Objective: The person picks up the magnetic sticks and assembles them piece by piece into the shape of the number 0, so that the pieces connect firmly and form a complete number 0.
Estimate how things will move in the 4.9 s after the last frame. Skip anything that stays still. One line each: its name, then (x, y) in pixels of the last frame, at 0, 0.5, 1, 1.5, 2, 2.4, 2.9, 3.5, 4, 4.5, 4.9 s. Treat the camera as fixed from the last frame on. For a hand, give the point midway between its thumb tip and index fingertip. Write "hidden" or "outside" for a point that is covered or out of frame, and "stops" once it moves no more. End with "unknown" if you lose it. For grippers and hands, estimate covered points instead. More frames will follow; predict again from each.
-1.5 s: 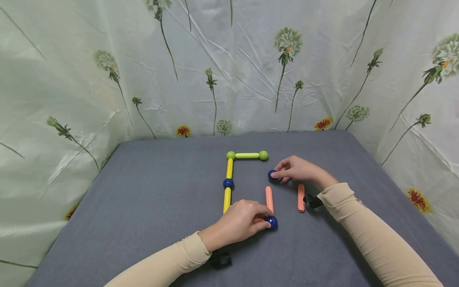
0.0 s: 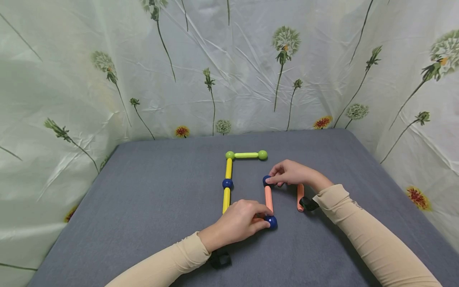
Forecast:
pink magnetic stick: (301, 197) (301, 197) (301, 197) (301, 197) (301, 197) (301, 197) (301, 197) (297, 200) (291, 186) (272, 171) (264, 165)
left hand: (270, 222) (270, 222) (270, 222) (270, 220) (259, 182) (245, 159) (242, 154) (237, 155) (233, 156) stops
right hand: (267, 181) (267, 182) (267, 183) (270, 181) (290, 180) (304, 180) (305, 195) (296, 199) (290, 186) (269, 170) (261, 164)

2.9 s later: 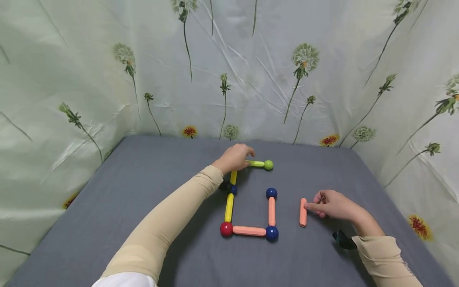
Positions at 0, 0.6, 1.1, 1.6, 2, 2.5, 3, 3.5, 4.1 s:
pink magnetic stick: (303, 212) (302, 213) (297, 199) (279, 181) (272, 175) (269, 176) stops
left hand: (251, 161) (245, 162) (241, 162) (241, 162) (241, 162) (241, 162) (241, 162) (239, 163) (233, 193)
right hand: (311, 208) (302, 212) (296, 198) (277, 180) (269, 174) (267, 175) (267, 178) (271, 182) (269, 191)

